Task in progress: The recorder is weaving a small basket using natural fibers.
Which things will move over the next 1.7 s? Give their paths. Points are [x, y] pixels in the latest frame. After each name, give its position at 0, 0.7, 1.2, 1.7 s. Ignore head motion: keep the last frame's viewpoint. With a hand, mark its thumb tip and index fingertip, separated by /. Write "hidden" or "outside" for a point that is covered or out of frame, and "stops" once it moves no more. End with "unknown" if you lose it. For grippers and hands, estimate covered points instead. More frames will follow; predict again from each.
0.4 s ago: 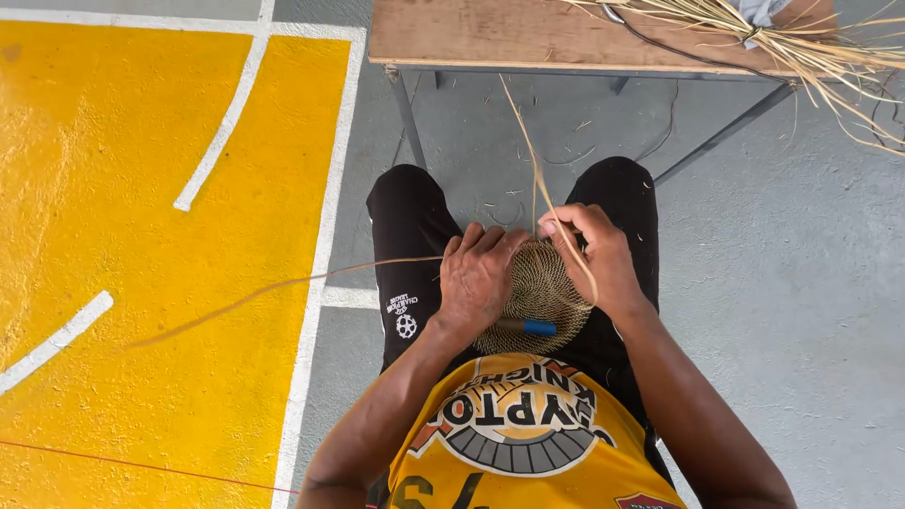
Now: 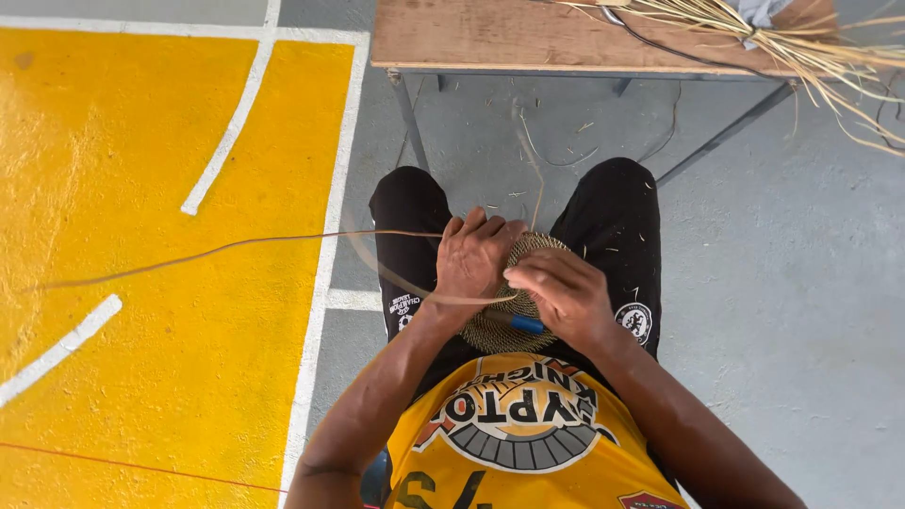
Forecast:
pale fiber weaving strand: [450, 300] [670, 277] [583, 306] [603, 284]
right hand: [518, 277]/[515, 274] [885, 319]/[827, 300] [555, 224]/[554, 210] [568, 193]/[569, 186]

